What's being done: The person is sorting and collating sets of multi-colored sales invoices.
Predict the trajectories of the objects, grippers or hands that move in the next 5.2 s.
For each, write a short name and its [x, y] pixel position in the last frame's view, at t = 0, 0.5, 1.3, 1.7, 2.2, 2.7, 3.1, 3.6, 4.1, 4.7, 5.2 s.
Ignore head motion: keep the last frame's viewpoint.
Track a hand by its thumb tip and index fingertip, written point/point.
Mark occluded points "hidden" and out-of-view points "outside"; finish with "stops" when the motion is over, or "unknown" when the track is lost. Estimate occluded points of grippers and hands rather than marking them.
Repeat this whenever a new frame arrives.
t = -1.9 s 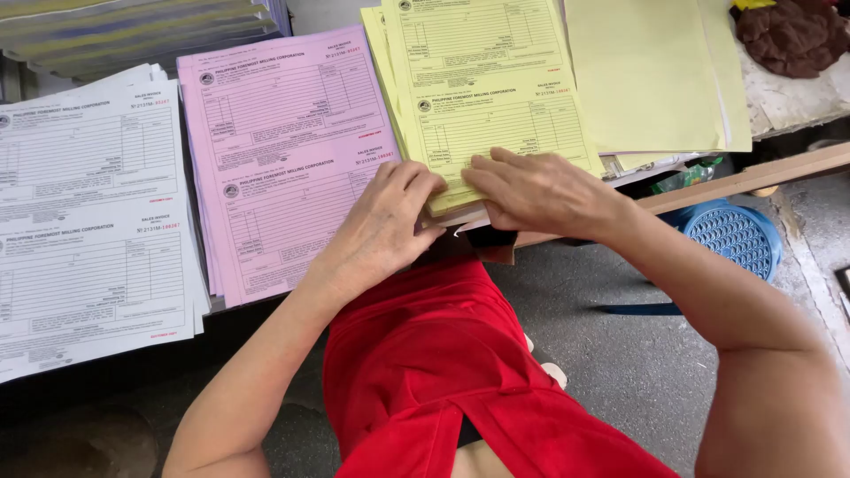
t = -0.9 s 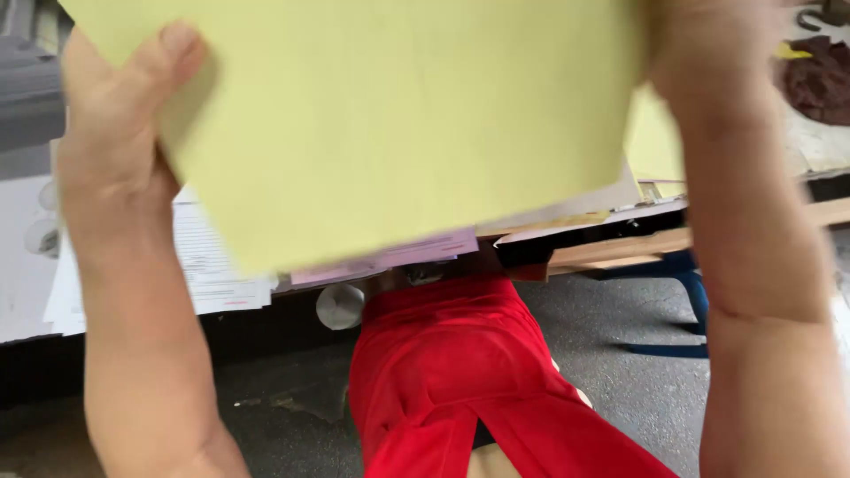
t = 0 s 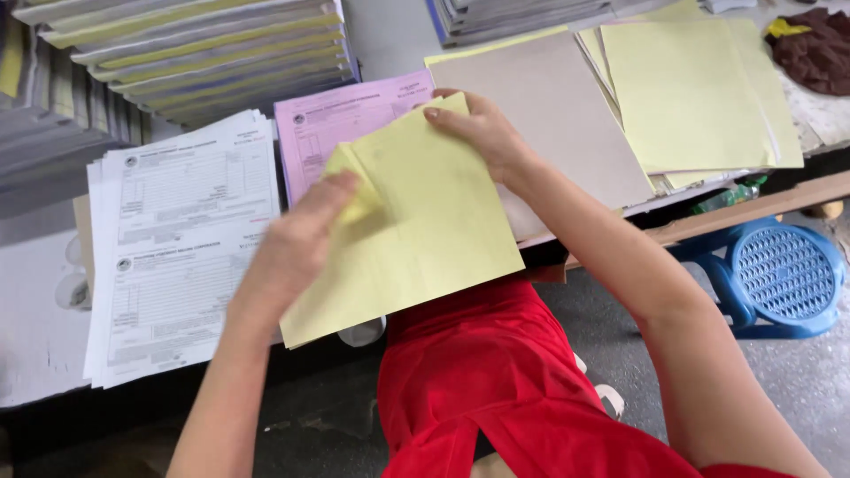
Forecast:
stack of yellow invoices: [405, 219] [395, 237] [402, 233] [410, 221] [355, 147] [342, 149] [361, 132] [375, 141] [365, 215] [374, 195] [372, 215]
left hand: [319, 205]/[337, 172] [301, 183]/[308, 148] [331, 215]/[310, 159] [311, 201]/[302, 164] [202, 187]/[91, 100] [242, 196]/[133, 145] [245, 187]/[211, 159] [267, 165]/[269, 123] [304, 169]/[309, 129] [294, 202]/[293, 183] [289, 213]/[288, 196]
right hand: [430, 120]/[428, 89] [438, 160]/[410, 117] [429, 166]/[400, 132] [436, 119]/[424, 83] [519, 104]/outside [471, 117]/[493, 53] [486, 102]/[509, 54] [457, 117]/[454, 100] [455, 195]/[411, 151] [423, 148]/[434, 61] [380, 96]/[400, 45]

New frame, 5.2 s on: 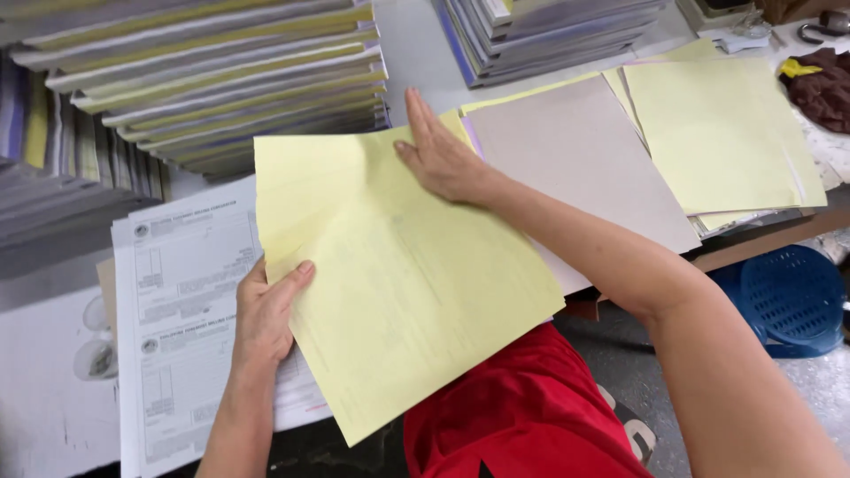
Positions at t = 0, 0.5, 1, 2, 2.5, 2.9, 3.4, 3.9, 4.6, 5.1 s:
stack of yellow invoices: [392, 259] [388, 247] [406, 250] [384, 235] [386, 208] [386, 243] [445, 231] [449, 261] [397, 214] [407, 272]
left hand: [308, 264]/[305, 244] [309, 258]/[303, 238] [328, 249]/[301, 211] [236, 357]/[165, 303] [256, 291]/[184, 256] [271, 326]/[216, 290] [364, 248]/[390, 218] [349, 270]/[388, 220] [252, 310]/[269, 288] [250, 347]/[155, 309]
right hand: [395, 140]/[413, 88] [392, 165]/[406, 110] [442, 199]/[451, 149] [607, 185]/[595, 117] [523, 188]/[549, 132] [508, 223]/[519, 175] [483, 194]/[467, 171] [489, 199]/[469, 155] [592, 151]/[567, 157] [584, 190]/[602, 143]

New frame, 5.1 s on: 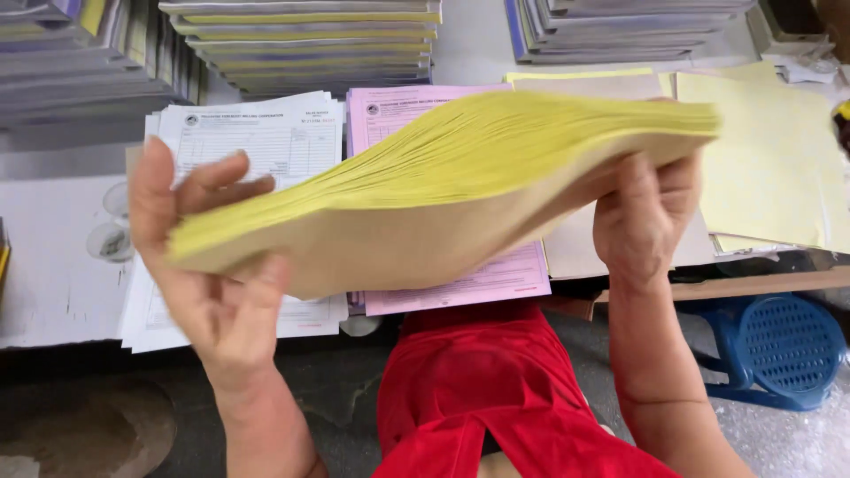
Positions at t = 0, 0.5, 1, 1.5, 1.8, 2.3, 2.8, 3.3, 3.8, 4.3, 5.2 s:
stack of yellow invoices: [438, 199] [437, 180] [452, 183] [456, 208] [442, 217] [457, 187] [469, 109] [381, 174] [417, 215] [438, 240] [445, 107]
left hand: [277, 229]/[198, 166] [312, 222]/[288, 170] [393, 171]/[406, 113] [387, 206]/[377, 147] [365, 210]/[356, 176] [300, 223]/[283, 191] [295, 106]/[204, 53] [307, 129]/[302, 108] [343, 139]/[350, 121] [367, 153]/[355, 107] [338, 126]/[288, 63]
right hand: [624, 163]/[652, 120] [553, 182]/[578, 133] [527, 180]/[509, 132] [534, 165]/[518, 128] [513, 194]/[507, 148] [605, 173]/[633, 137] [575, 185]/[598, 156] [456, 245]/[459, 159] [453, 181]/[425, 139] [466, 193]/[439, 143] [569, 119]/[635, 48]

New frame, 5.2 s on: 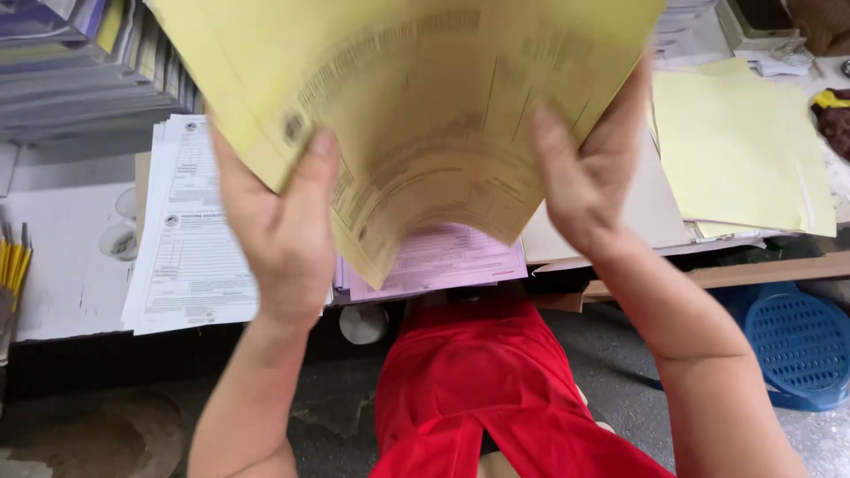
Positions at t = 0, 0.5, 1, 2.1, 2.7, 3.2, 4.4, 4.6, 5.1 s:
stack of yellow invoices: [418, 113] [427, 122] [625, 146] [581, 157] [538, 157] stops
stack of pink invoices: [438, 259] [438, 259] [438, 259] [438, 259] [397, 176] [374, 184] [376, 186] [376, 187] [382, 182]
left hand: [323, 132]/[278, 79] [355, 164]/[325, 118] [573, 172]/[564, 108] [542, 287]/[553, 261] [361, 340]/[368, 321] [406, 351]/[374, 293] [406, 337]/[357, 288] [405, 335]/[358, 288] [401, 355]/[385, 307]
right hand: [539, 122]/[595, 56] [507, 148]/[529, 104] [667, 141]/[663, 119] [623, 166]/[605, 146] [445, 285]/[424, 245] [436, 274]/[419, 243] [430, 278]/[398, 248] [421, 277]/[398, 253] [444, 248]/[405, 235]

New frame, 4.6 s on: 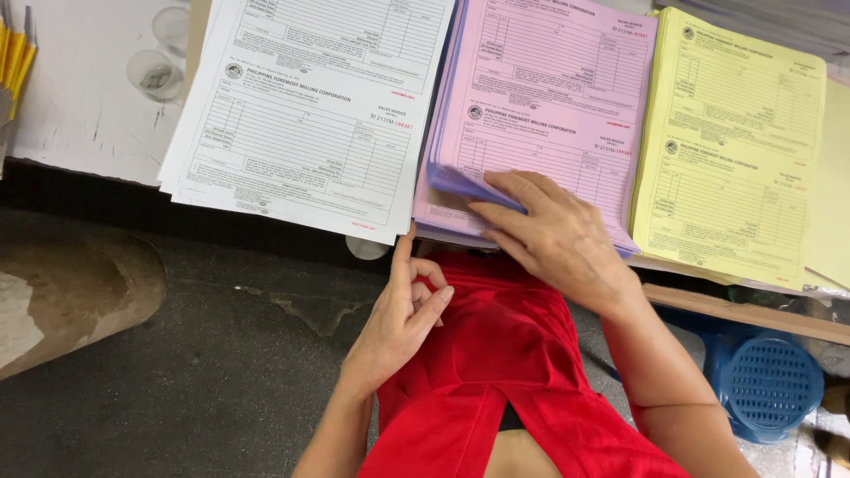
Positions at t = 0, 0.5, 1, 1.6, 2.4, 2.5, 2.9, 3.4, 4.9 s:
stack of pink invoices: [542, 119] [551, 116] [592, 27] [373, 110] outside outside outside [337, 143] [294, 6]
left hand: [446, 291]/[405, 221] [442, 314]/[436, 254] outside [291, 76]/[265, 13] outside [57, 1]/outside outside [239, 29]/outside [100, 48]/outside
right hand: [491, 236]/[477, 200] [532, 212]/[498, 183] unknown

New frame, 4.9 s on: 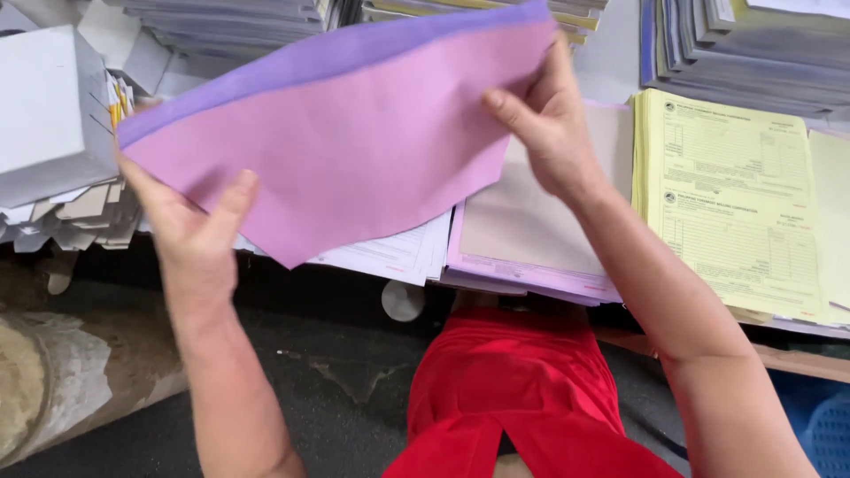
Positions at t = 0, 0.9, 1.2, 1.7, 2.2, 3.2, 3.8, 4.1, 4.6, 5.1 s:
stack of pink invoices: [352, 133] [413, 171] [399, 203] [386, 203] [367, 215] [346, 110] [367, 144] [415, 77] [608, 141] [550, 183]
left hand: [237, 165]/[165, 109] [342, 173]/[352, 132] [334, 169]/[342, 126] [303, 206]/[304, 180] [278, 215]/[281, 194] [222, 190]/[225, 188] [246, 151]/[201, 119] [293, 111]/[265, 80] [519, 48]/[539, 47] [488, 115]/[492, 55]
right hand: [486, 98]/[509, 29] [470, 161]/[449, 127] [448, 176]/[433, 123] [458, 168]/[424, 111] [432, 104]/[461, 56] [512, 112]/[533, 68] [502, 113]/[525, 65] [573, 85]/[596, 42] [617, 205]/[596, 181] [533, 265]/[518, 242]

